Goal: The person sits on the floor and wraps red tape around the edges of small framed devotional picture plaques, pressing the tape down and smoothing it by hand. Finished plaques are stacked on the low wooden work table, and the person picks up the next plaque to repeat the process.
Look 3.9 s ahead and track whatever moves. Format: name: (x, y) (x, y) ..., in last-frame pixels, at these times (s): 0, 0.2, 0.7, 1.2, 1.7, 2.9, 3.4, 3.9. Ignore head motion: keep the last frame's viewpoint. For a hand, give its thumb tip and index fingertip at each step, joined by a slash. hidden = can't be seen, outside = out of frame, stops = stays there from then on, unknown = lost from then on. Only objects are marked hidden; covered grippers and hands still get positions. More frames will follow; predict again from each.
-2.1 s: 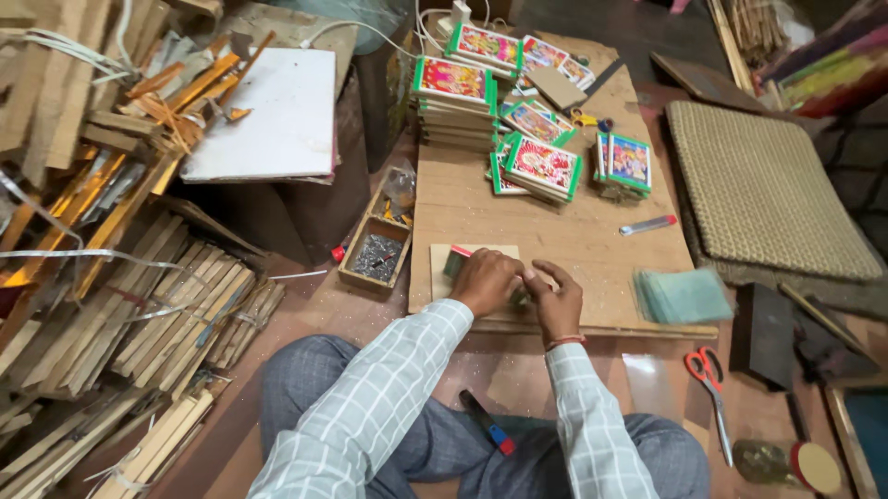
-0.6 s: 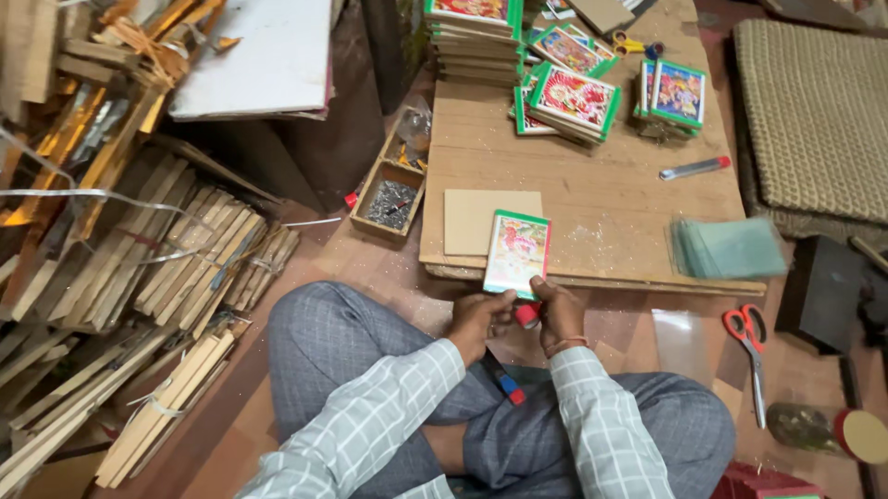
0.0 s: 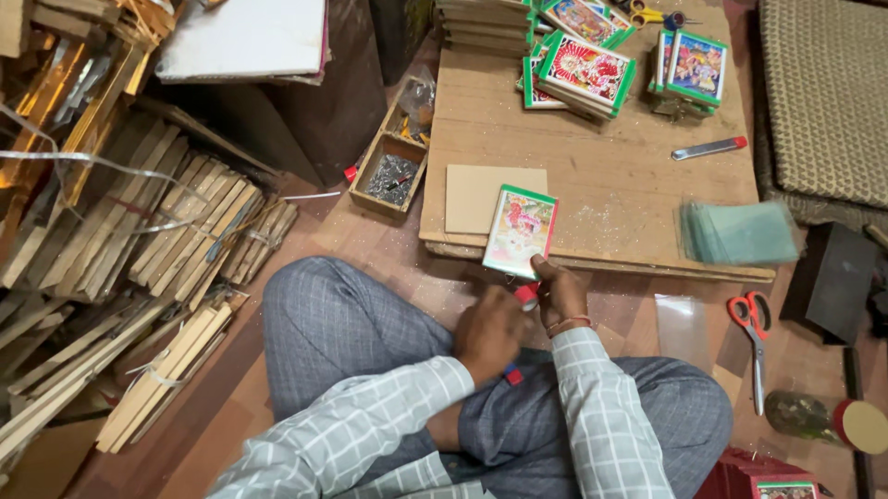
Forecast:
left hand: (524, 321)/(517, 312) (511, 331)/(518, 297) (505, 293)/(493, 288) (480, 274)/(458, 263) (488, 269)/(486, 270) (490, 268)/(486, 270) (493, 269)/(489, 278) (493, 272)/(491, 277)
right hand: (539, 259)/(533, 260) (538, 258)/(532, 258) (536, 258)/(535, 260) (543, 257)/(541, 259) (544, 284)/(552, 276) (551, 276)/(555, 264) (512, 266)/(553, 257) (552, 268)/(558, 263)

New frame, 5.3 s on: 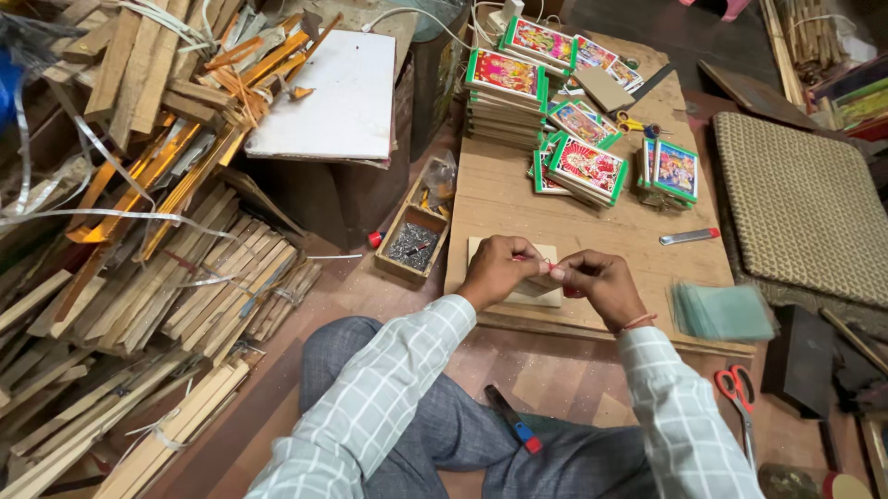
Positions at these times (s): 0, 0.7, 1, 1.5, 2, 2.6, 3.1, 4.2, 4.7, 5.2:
utility knife with black, blue and red handle: (513, 419) (513, 419) (513, 419) (513, 419) (513, 419) (561, 360) (573, 355) (566, 316) (562, 312) (568, 307)
left hand: (543, 267)/(537, 264) (514, 257)/(513, 259) (514, 251)/(516, 254) (519, 253)/(520, 257) (522, 255)/(523, 258) (521, 256)/(522, 258) stops
right hand: (556, 272)/(558, 272) (550, 261)/(551, 266) (553, 261)/(553, 256) (536, 278)/(531, 261) (570, 300)/(576, 288) (567, 377)/(558, 362) (568, 366)/(567, 345) (561, 333)/(575, 307) (559, 332)/(571, 308) (570, 324)/(581, 295)

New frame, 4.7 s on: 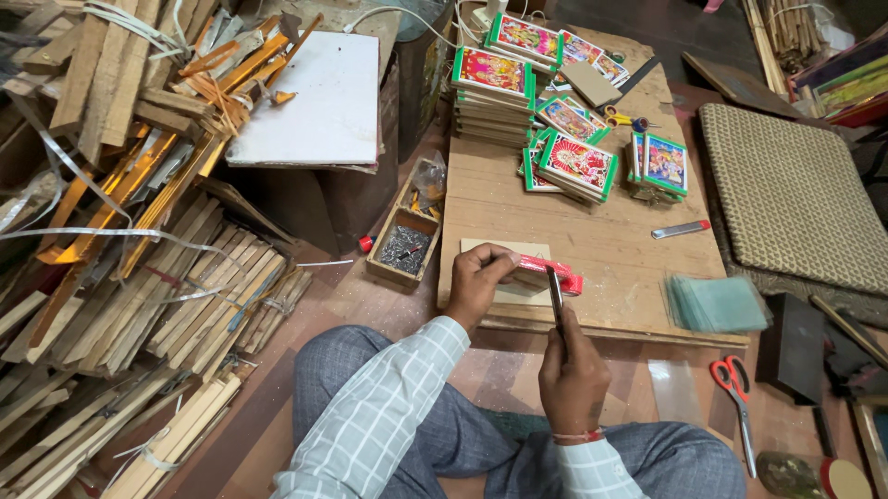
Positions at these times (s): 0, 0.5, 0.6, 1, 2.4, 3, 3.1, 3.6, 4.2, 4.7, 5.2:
utility knife with black, blue and red handle: (558, 312) (564, 306) (583, 302) (548, 316) (500, 388) stops
left hand: (514, 257)/(517, 261) (519, 260)/(519, 263) (520, 261)/(520, 264) (521, 261)/(521, 267) (512, 263)/(513, 266) (519, 265)/(518, 268) (518, 263)/(518, 269) (515, 256)/(519, 257) (522, 271)/(522, 256) (528, 271)/(523, 258) (535, 273)/(531, 260)
right hand: (555, 331)/(566, 307) (566, 322)/(575, 293) (569, 324)/(583, 295) (544, 335)/(556, 305) (569, 284)/(577, 274) (550, 270)/(550, 274) (549, 269)/(549, 274) (544, 280)/(545, 266) (542, 272)/(542, 263) (549, 276)/(548, 255) (497, 315)/(513, 311)

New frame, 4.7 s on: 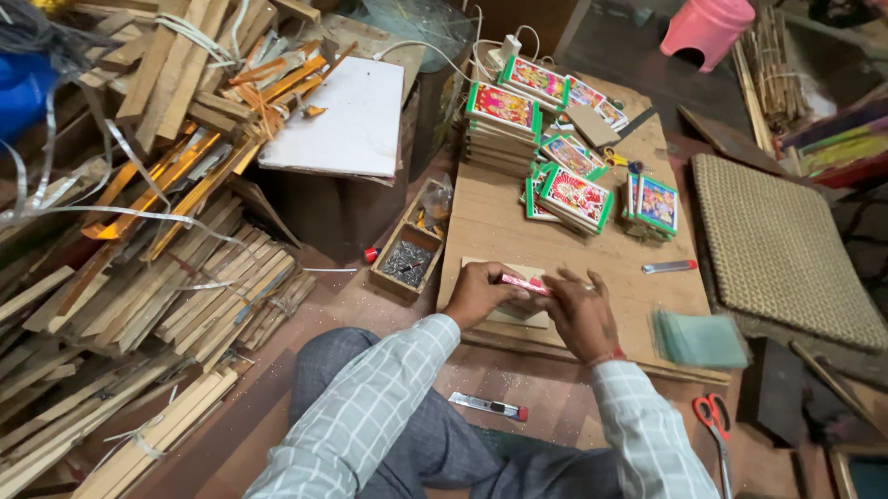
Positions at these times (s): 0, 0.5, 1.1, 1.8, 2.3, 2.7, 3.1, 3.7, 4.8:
small devotional picture plaque with red-taped edges: (523, 292) (524, 292) (526, 294) (533, 299) (527, 297) (526, 297) (529, 297) (510, 326) (491, 326)
small roll of red tape: hidden (570, 310) (568, 313) (575, 315) hidden hidden hidden (534, 379) hidden
left hand: (523, 295)/(519, 282) (529, 297)/(527, 284) (528, 300)/(538, 280) (531, 300)/(532, 270) (532, 299)/(531, 270) (529, 301)/(534, 272) (526, 300)/(523, 289) (521, 406)/(527, 383) (458, 354)/(446, 353)
right hand: (543, 301)/(544, 281) (491, 334)/(506, 331) (484, 339)/(504, 339) (553, 302)/(561, 287) (546, 300)/(545, 288) (540, 300)/(541, 290) (554, 308)/(551, 293) (547, 353)/(541, 354) (523, 352)/(518, 354)

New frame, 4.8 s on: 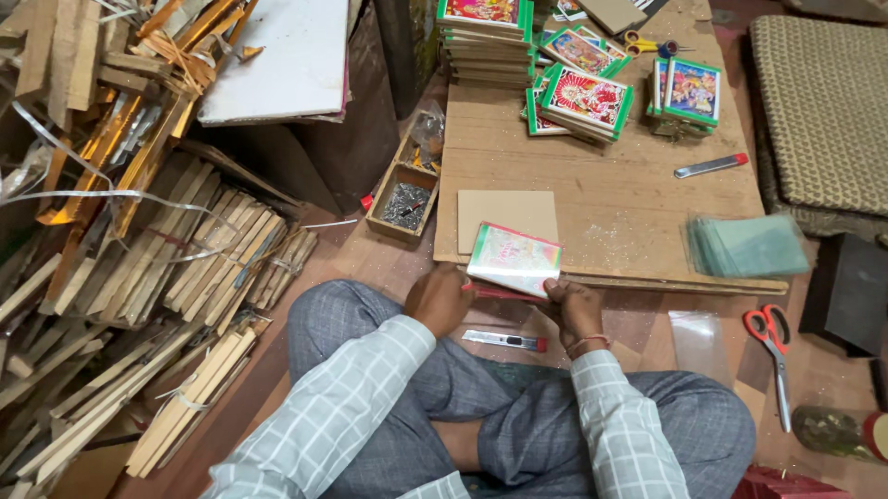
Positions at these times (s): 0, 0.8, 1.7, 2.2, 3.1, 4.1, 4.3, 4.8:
small devotional picture plaque with red-taped edges: (515, 259) (521, 265) (528, 268) (526, 268) (531, 265) (540, 267) (544, 238) (532, 234)
small roll of red tape: hidden hidden hidden hidden hidden (498, 308) (515, 310) (549, 291)
left hand: (475, 292)/(464, 292) (478, 287)/(472, 277) (483, 284)/(478, 286) (482, 284)/(477, 286) (489, 291)/(485, 298) (503, 294)/(502, 298) (509, 280)/(505, 276) (508, 212)/(503, 209)
right hand: (551, 282)/(545, 284) (556, 309)/(563, 296) (567, 304)/(572, 297) (566, 305)/(570, 298) (530, 286)/(580, 279) (521, 285)/(522, 284) (542, 274)/(544, 268) (563, 245)/(560, 237)

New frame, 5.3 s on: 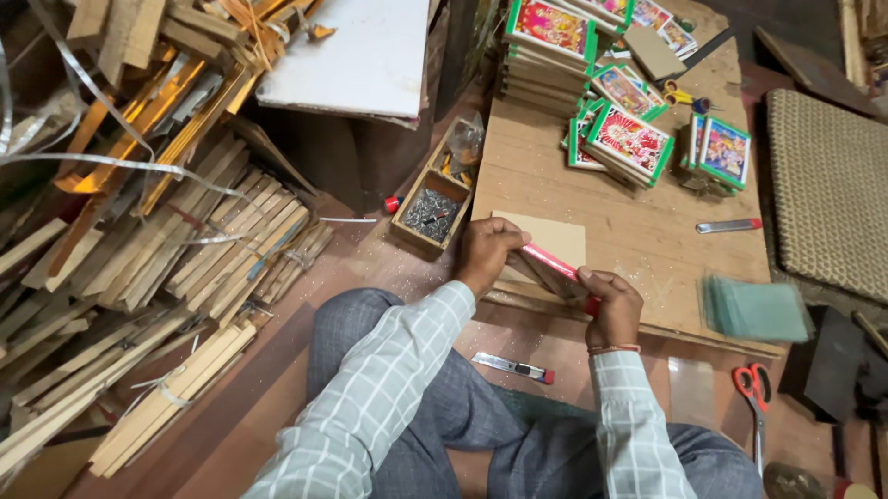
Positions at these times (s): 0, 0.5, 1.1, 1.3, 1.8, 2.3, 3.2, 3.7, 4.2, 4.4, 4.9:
small devotional picture plaque with red-taped edges: (548, 273) (543, 265) (538, 265) (530, 264) (521, 258) (518, 259) (541, 255) (544, 285) (525, 275) stops
small roll of red tape: (592, 305) (605, 283) (606, 289) (600, 285) (585, 284) (578, 290) (558, 324) (547, 341) (529, 338) (522, 340) hidden
left hand: (526, 236)/(523, 242) (528, 234)/(524, 242) (522, 252)/(530, 237) (513, 246)/(529, 244) (561, 278)/(576, 266) (569, 286)/(573, 276) (512, 238)/(510, 226) (525, 317)/(531, 303) (517, 367)/(527, 342) (517, 359)/(519, 342) (487, 314)/(471, 302)
right hand: (587, 274)/(586, 275) (552, 279)/(558, 262) (540, 258)/(543, 248) (536, 259)/(537, 246) (581, 295)/(598, 277) (574, 302)/(586, 280) (577, 268)/(580, 256) (566, 310)/(565, 312) (546, 307)/(544, 307) (544, 304)/(541, 305) (553, 297)/(547, 302)

